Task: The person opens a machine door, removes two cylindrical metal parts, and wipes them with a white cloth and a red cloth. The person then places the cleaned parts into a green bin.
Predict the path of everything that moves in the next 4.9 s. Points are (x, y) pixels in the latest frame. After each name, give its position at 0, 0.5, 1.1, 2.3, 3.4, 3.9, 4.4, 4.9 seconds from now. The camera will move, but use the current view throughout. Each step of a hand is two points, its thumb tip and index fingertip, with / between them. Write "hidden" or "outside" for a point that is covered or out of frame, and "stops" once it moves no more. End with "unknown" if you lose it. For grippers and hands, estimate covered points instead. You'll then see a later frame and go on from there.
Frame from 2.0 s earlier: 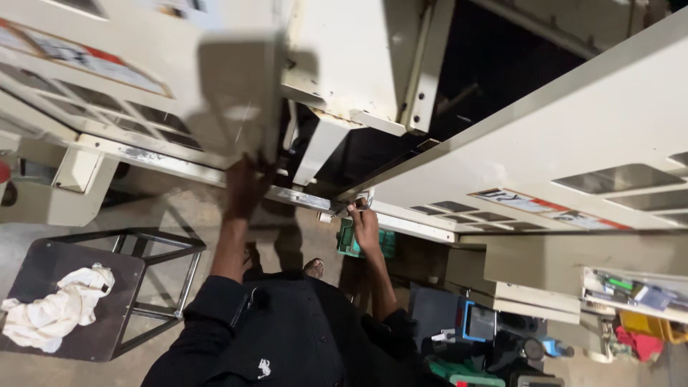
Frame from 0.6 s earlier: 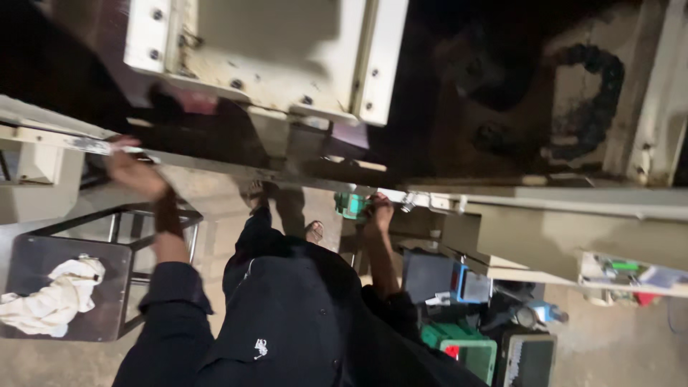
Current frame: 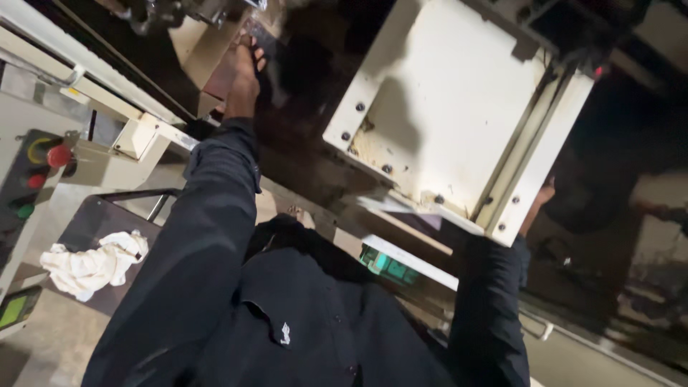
shiny metal rod: hidden (241, 6) hidden (506, 348) (452, 321) (468, 359) outside outside
shiny metal rod: hidden hidden (446, 279) outside (503, 367) (449, 374) outside outside
left hand: (243, 20)/(252, 28) (263, 15)/(274, 17) (304, 255)/(305, 251) outside (498, 370)/(502, 356) (436, 359)/(435, 350) outside outside
right hand: (485, 188)/(499, 180) (469, 203)/(474, 196) (439, 278)/(440, 273) outside (501, 373)/(497, 358) (446, 374)/(471, 369) outside outside

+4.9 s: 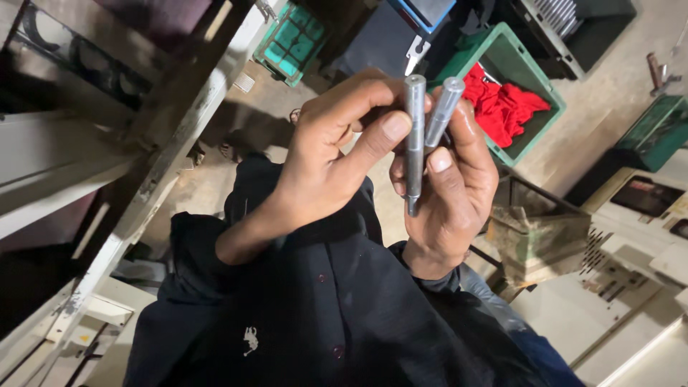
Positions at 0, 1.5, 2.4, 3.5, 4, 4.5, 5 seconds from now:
shiny metal rod: (414, 142) (393, 63) stops
shiny metal rod: (441, 118) (400, 63) stops
shiny metal rod: hidden hidden hidden hidden (545, 108) (394, 115) (214, 162)
shiny metal rod: hidden hidden hidden hidden (536, 104) (372, 113) (183, 211)
left hand: (406, 119)/(414, 111) (293, 148)/(289, 145) (280, 155)/(273, 152) (479, 110)/(467, 107) (520, 107)/(520, 94) (373, 96)/(369, 78) (169, 223)/(164, 218)
right hand: (443, 152)/(454, 101) (420, 79)/(422, 79) (472, 83)/(481, 72) unknown

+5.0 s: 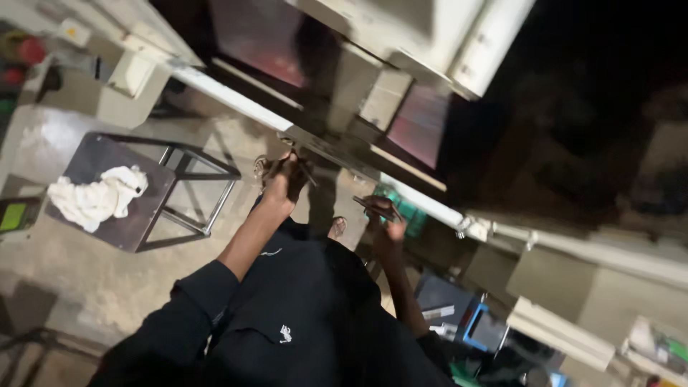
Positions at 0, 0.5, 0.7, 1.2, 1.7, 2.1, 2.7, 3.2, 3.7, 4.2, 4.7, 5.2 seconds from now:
shiny metal rod: (372, 206) (317, 82) (294, 29) outside outside outside outside outside outside outside hidden hidden
shiny metal rod: (303, 170) (210, 119) (202, 113) (186, 51) (193, 81) (185, 87) (180, 93) (181, 93) (186, 94) (193, 110) (258, 153) (402, 184)
left hand: (292, 160)/(293, 153) (190, 107)/(194, 106) (180, 96)/(184, 97) (172, 36)/(176, 35) (169, 60)/(173, 63) (161, 68)/(165, 71) (154, 74)/(159, 76) (153, 72)/(160, 73) (163, 77)/(169, 77) (171, 95)/(173, 94) (240, 135)/(250, 135) (409, 180)/(409, 170)
right hand: (370, 213)/(369, 205) (242, 25)/outside outside outside outside outside outside outside outside outside (247, 101)/(245, 90) (511, 247)/(519, 251)

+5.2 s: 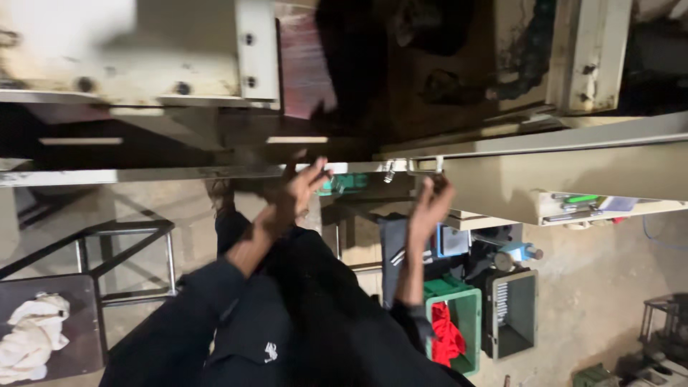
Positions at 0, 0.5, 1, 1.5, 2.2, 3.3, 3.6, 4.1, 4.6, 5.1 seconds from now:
cream machine door with windows: (548, 140) (548, 140) (548, 140) (548, 140) (548, 140) (526, 106) (475, 107) (391, 115) (325, 123) (253, 142)
shiny metal rod: (312, 172) (355, 23) hidden hidden hidden hidden hidden hidden hidden hidden
left hand: (315, 166)/(312, 153) (356, 16)/(332, 15) (370, 3)/(350, 1) (391, 16)/(377, 10) (405, 44)/(399, 37) (215, 205)/(219, 189) (111, 245)/(108, 239) outside outside outside
right hand: (430, 183)/(439, 181) (425, 161)/(416, 164) (411, 159)/(401, 164) (409, 160)/(400, 166) (394, 158)/(386, 162) (349, 159)/(354, 145) (322, 156)/(320, 161) (282, 153)/(285, 161) (237, 160)/(242, 163) (226, 154)/(235, 157)

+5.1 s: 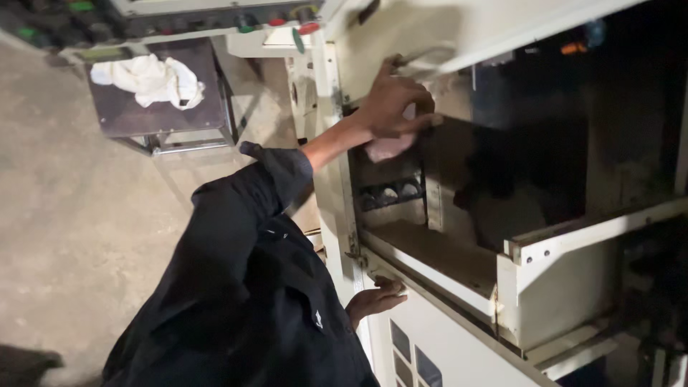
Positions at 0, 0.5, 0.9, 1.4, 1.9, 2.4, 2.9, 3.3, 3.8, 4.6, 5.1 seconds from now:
cream machine door with windows: (462, 32) (491, 52) (469, 118) stops
cream machine door with windows: (451, 344) (436, 330) (432, 332) (431, 319) stops
white cloth strip: (177, 84) (177, 84) (177, 84) (177, 84) (177, 84) (177, 84) (177, 84) (177, 84) (177, 84) (189, 93) (279, 213)
left hand: (439, 124)/(429, 115) (357, 166)/(348, 164) (305, 117)/(303, 117) (260, 55)/(265, 61) (260, 36)/(270, 48) (327, 110)/(340, 115) (369, 175)/(363, 168) (362, 195)/(391, 215) (276, 132)/(280, 139) (211, 126)/(196, 108) (282, 220)/(281, 214)
right hand: (401, 286)/(392, 285) (401, 286)/(397, 281) (380, 275)/(377, 272) (346, 133)/(335, 130) (274, 89)/(272, 78) (307, 129)/(300, 97) (360, 173)/(349, 160) (366, 224)/(358, 212) (314, 222)/(315, 213) (292, 246)/(293, 240) (279, 243)/(295, 209)

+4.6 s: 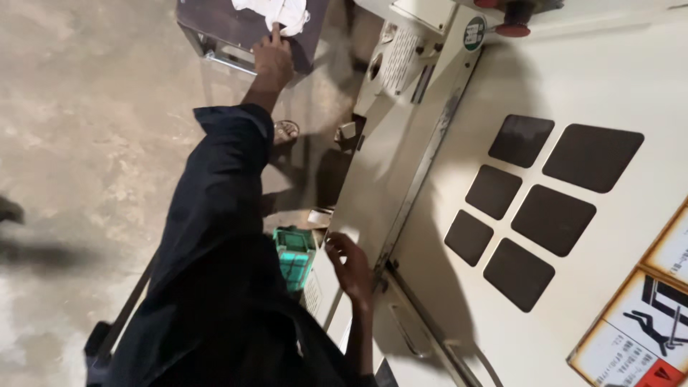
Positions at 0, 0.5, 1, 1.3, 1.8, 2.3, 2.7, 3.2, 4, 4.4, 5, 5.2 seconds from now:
white cloth strip: (286, 17) (348, 227) (403, 346) outside outside outside (404, 358) (395, 341) outside outside outside outside
left hand: (290, 66)/(284, 37) (343, 229)/(346, 222) outside outside outside outside (406, 350)/(445, 334) (382, 337)/(433, 331) outside outside outside outside
right hand: (326, 248)/(328, 240) (320, 244)/(356, 218) (421, 345)/(412, 328) outside outside outside (359, 316)/(397, 329) (358, 298)/(391, 324) outside outside outside outside

